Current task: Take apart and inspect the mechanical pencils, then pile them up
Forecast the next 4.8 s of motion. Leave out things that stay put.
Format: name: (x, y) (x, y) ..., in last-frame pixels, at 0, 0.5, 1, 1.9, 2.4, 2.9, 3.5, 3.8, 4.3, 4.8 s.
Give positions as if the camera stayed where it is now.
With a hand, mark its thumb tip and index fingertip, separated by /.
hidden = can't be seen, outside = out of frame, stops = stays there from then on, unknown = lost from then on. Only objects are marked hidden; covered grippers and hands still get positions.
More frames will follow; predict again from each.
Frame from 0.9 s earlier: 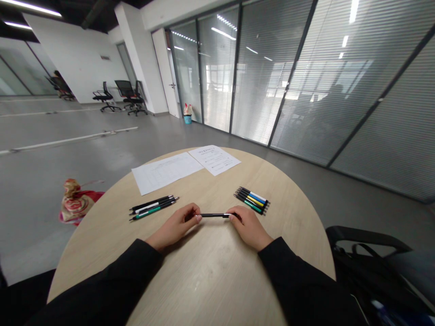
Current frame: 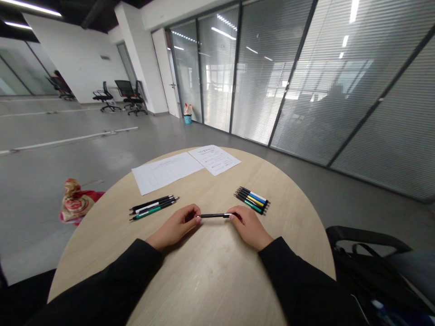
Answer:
black mechanical pencil: (215, 216) (215, 215) (215, 215) (215, 215) (215, 215) (215, 215) (214, 214) (212, 214) (203, 217) (203, 218)
left hand: (202, 218)/(198, 221) (202, 212)/(198, 227) (203, 217)/(199, 223) (202, 213)/(197, 226) (202, 215)/(199, 222) (202, 215)/(199, 221) (201, 212)/(198, 218) (200, 210)/(197, 217) (198, 207)/(195, 215) (206, 217)/(206, 223)
right hand: (230, 215)/(226, 217) (230, 216)/(225, 217) (230, 216)/(226, 217) (230, 215)/(226, 217) (230, 215)/(226, 216) (230, 216)/(225, 217) (228, 218)/(224, 219) (228, 220)/(222, 217) (216, 237)/(208, 239) (212, 246)/(205, 246)

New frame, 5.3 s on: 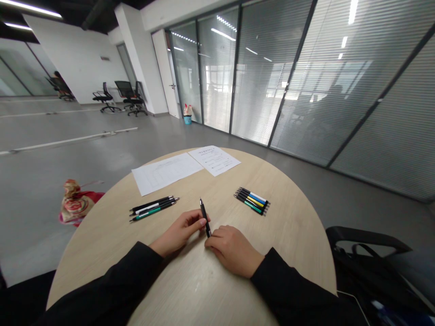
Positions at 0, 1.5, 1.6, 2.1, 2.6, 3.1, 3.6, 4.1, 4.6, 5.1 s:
black mechanical pencil: (205, 219) (209, 216) (211, 216) (229, 212) (243, 209) (244, 207) (243, 207) (248, 209) stops
left hand: (209, 221)/(209, 227) (200, 210)/(201, 213) (201, 210)/(199, 213) (203, 214)/(201, 217) (202, 216)/(200, 219) (202, 216)/(200, 218) (202, 215)/(200, 218) (201, 217)/(198, 222) (178, 210)/(180, 207) (172, 210)/(174, 205)
right hand: (210, 248)/(208, 251) (226, 228)/(222, 223) (228, 226)/(226, 223) (245, 217)/(242, 217) (259, 218)/(257, 218) (259, 216)/(259, 217) (259, 216)/(258, 216) (259, 216)/(259, 215) (249, 224)/(247, 226) (249, 225)/(249, 228)

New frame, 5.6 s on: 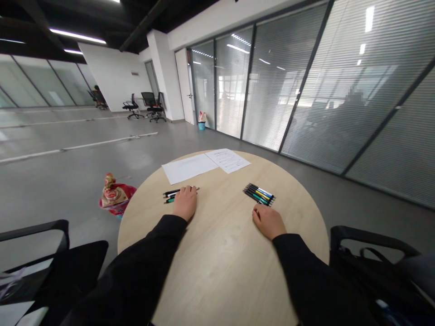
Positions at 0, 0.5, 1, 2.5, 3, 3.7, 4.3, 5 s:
green mechanical pencil with black grip: (180, 197) (202, 200) (226, 202) (231, 203) stops
left hand: (193, 194)/(195, 193) (201, 196)/(202, 196) (219, 193)/(217, 195) (219, 204)/(217, 205) (219, 205)/(216, 207) (219, 206)/(215, 207) (219, 206)/(215, 208) (219, 202)/(213, 207)
right hand: (255, 211)/(255, 213) (254, 210)/(255, 212) (227, 209)/(227, 205) (243, 205)/(238, 204) stops

